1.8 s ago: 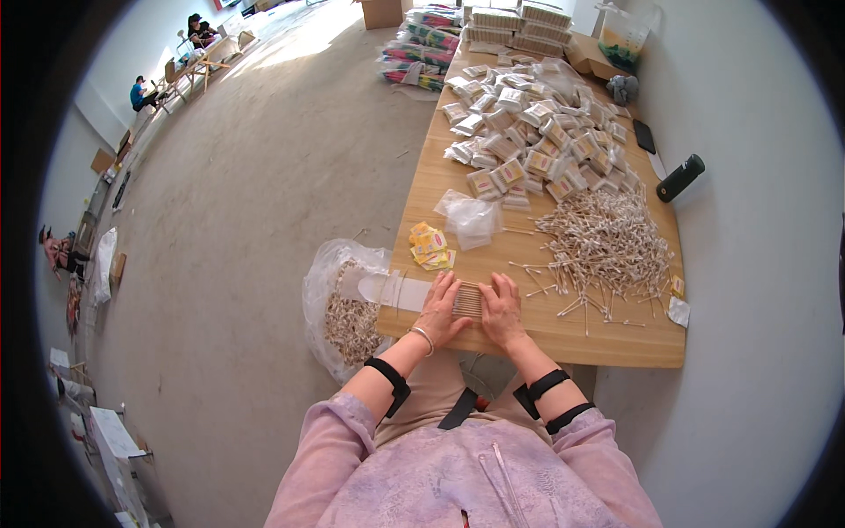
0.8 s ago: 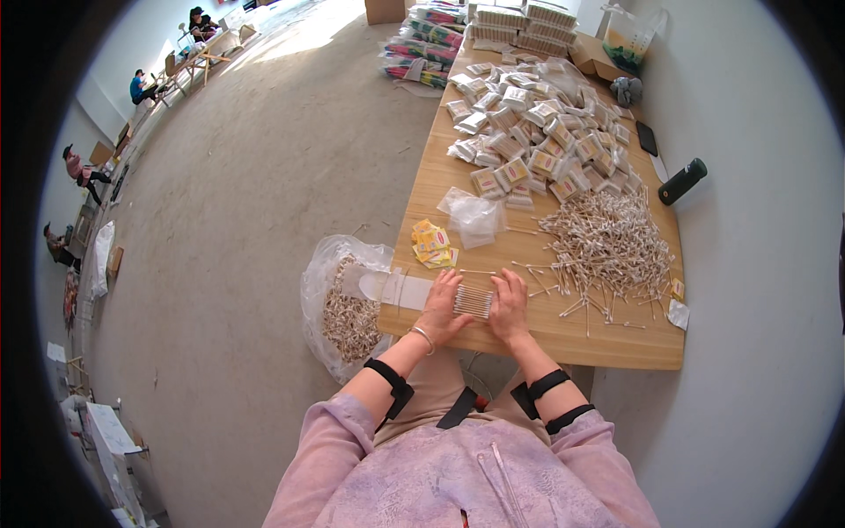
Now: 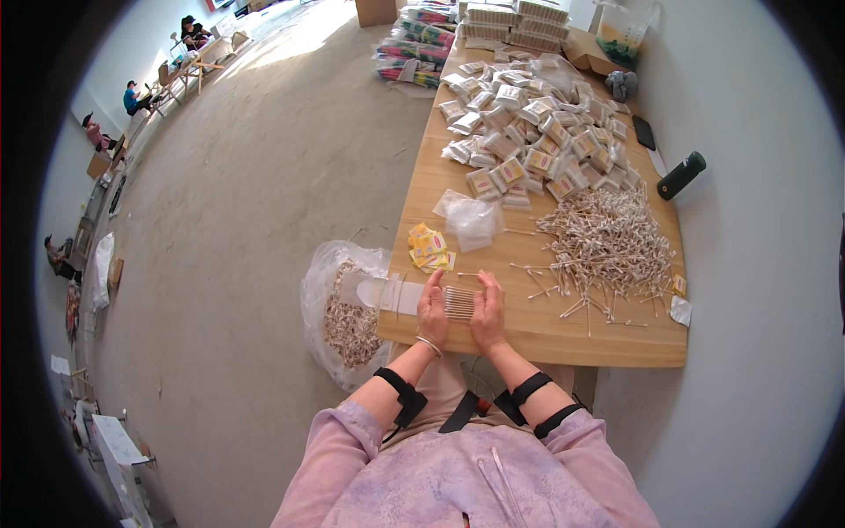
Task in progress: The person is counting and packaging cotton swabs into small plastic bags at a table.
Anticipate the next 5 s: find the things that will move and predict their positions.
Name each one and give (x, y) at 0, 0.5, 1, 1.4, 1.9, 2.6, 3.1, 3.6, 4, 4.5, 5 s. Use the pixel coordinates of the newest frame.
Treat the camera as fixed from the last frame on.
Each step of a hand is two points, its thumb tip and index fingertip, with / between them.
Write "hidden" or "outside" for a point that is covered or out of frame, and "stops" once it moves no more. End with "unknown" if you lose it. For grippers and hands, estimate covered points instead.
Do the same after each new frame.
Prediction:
left hand: (434, 284)/(440, 270) (442, 286)/(446, 270) (438, 286)/(442, 270) (437, 285)/(443, 270) (441, 286)/(447, 272) (440, 287)/(445, 276) (459, 344)/(456, 313) (460, 344)/(455, 309) (461, 340)/(454, 304) (463, 334)/(454, 297) (458, 325)/(453, 293)
right hand: (479, 294)/(480, 276) (471, 294)/(466, 278) (471, 314)/(467, 287) (464, 308)/(462, 281) (451, 319)/(472, 282) (448, 335)/(470, 289) (452, 340)/(472, 287) (454, 338)/(472, 288) (459, 338)/(472, 288) (456, 337)/(471, 288) (454, 332)/(471, 287)

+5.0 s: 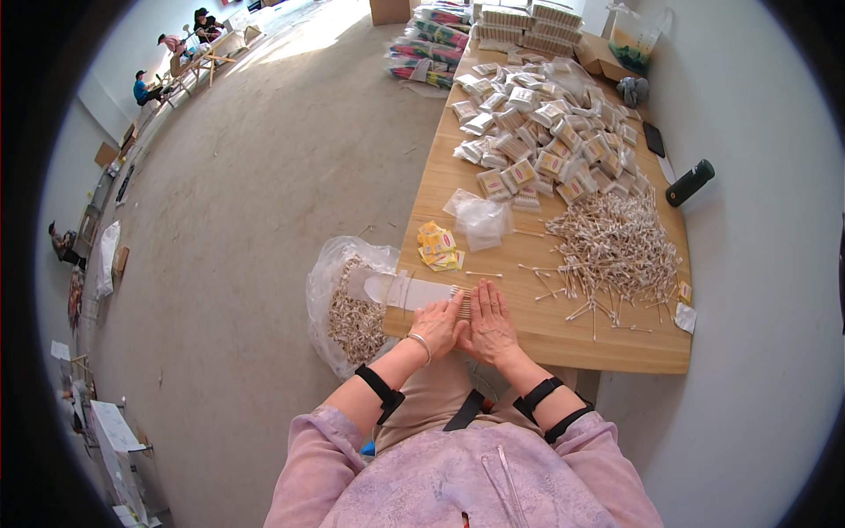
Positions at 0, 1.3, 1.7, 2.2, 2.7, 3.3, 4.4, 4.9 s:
row of cotton swabs: (465, 304) (466, 306) hidden hidden hidden hidden hidden (418, 305)
left hand: (463, 325)/(459, 293) (461, 318)/(463, 287) (474, 277)/(475, 274) (462, 293)/(464, 290) (468, 300)/(464, 278) (466, 293)/(462, 274) (430, 293)/(430, 274) (397, 285)/(408, 271)
right hand: (459, 332)/(478, 288) (457, 338)/(478, 290) (449, 337)/(478, 286) (449, 338)/(479, 288) (456, 336)/(478, 288) (455, 323)/(468, 284) (422, 337)/(438, 289) (412, 333)/(432, 291)

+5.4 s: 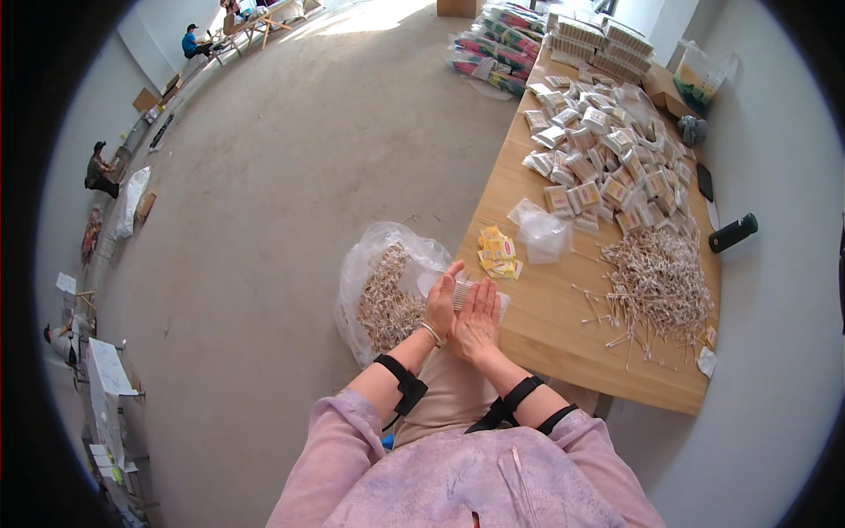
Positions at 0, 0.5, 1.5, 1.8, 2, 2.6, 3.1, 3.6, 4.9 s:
row of cotton swabs: (462, 297) hidden hidden (456, 292) (459, 296) (442, 290) (433, 289) (445, 288) (441, 291)
left hand: (446, 276)/(459, 265) (468, 283)/(476, 274) (479, 293)/(478, 266) (427, 305)/(438, 264) (433, 302)/(448, 269) (430, 302)/(434, 259) (431, 274)/(432, 276) stops
right hand: (449, 316)/(478, 284) (460, 323)/(483, 288) (463, 325)/(488, 289) (450, 322)/(477, 286) (451, 323)/(480, 287) (430, 315)/(459, 279) (420, 313)/(451, 274) (435, 325)/(469, 291) (457, 284)/(460, 282)

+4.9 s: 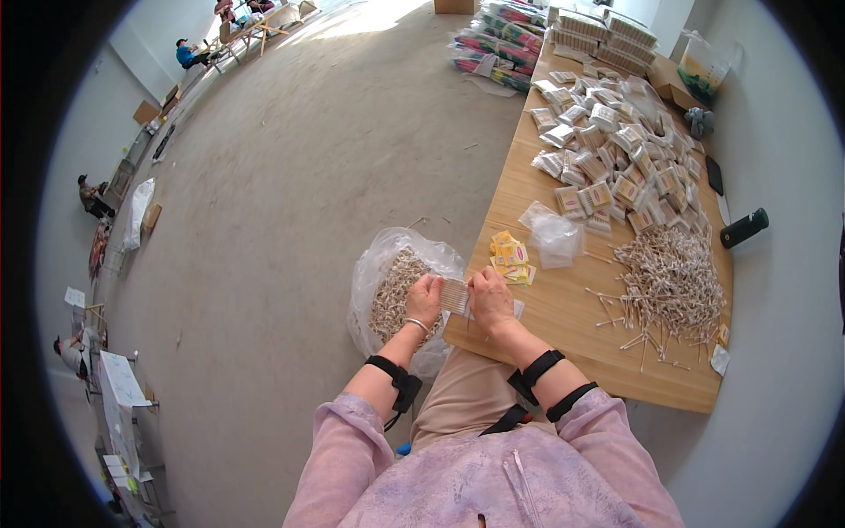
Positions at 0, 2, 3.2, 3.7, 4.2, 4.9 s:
right hand: (470, 288)/(473, 286) (596, 295)/(595, 291) (479, 292)/(472, 286) (489, 293)/(486, 286) (480, 303)/(478, 281) (519, 261)/(530, 254)

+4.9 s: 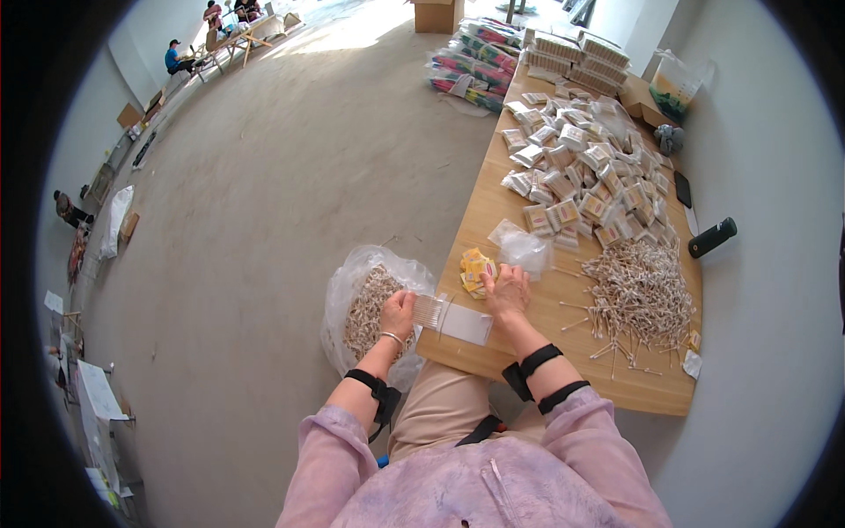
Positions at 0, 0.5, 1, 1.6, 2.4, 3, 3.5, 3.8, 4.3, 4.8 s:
yellow paper label: (486, 273) (491, 280) (440, 310) (434, 313) (432, 308) stops
left hand: (413, 292)/(413, 298) (409, 293)/(410, 298) (411, 291)/(412, 299) (411, 291)/(413, 297) (416, 289)/(417, 294) (391, 304)/(384, 292) (384, 313)/(380, 303) stops
right hand: (486, 277)/(497, 270) (494, 276)/(492, 288) (445, 307)/(451, 313) (437, 311)/(441, 319) (448, 305)/(448, 304) unknown

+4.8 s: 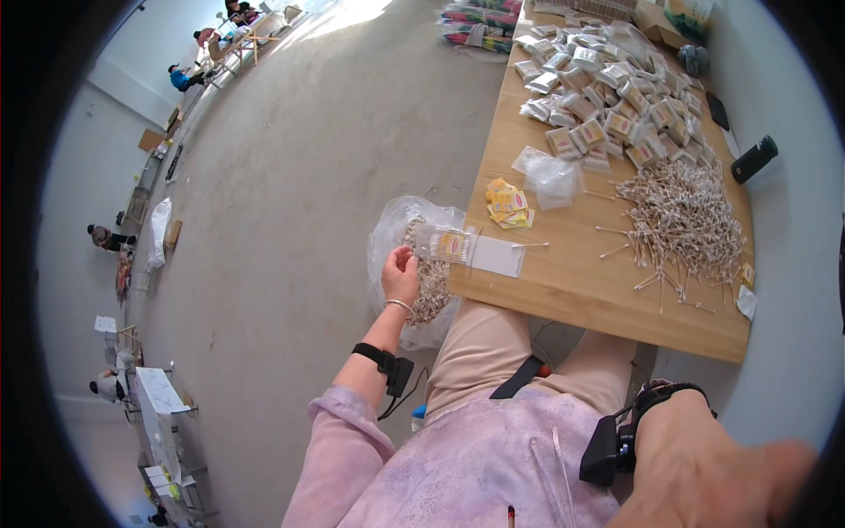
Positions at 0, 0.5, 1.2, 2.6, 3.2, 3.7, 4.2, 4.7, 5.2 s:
single cotton swab: (531, 246) (531, 246) (531, 246) (553, 259) (552, 259) (551, 258) hidden hidden hidden
small bunch of cotton swabs: hidden hidden hidden hidden (580, 195) (570, 226) (552, 253) (565, 252) (555, 257)
right hand: (721, 499)/(708, 487) (749, 398)/(727, 378) (571, 275)/(579, 256) (583, 256)/(591, 229) (586, 200)/(581, 183) (587, 225)/(589, 220) (563, 258)/(565, 251) (581, 257)/(583, 252) (596, 249)/(599, 248)

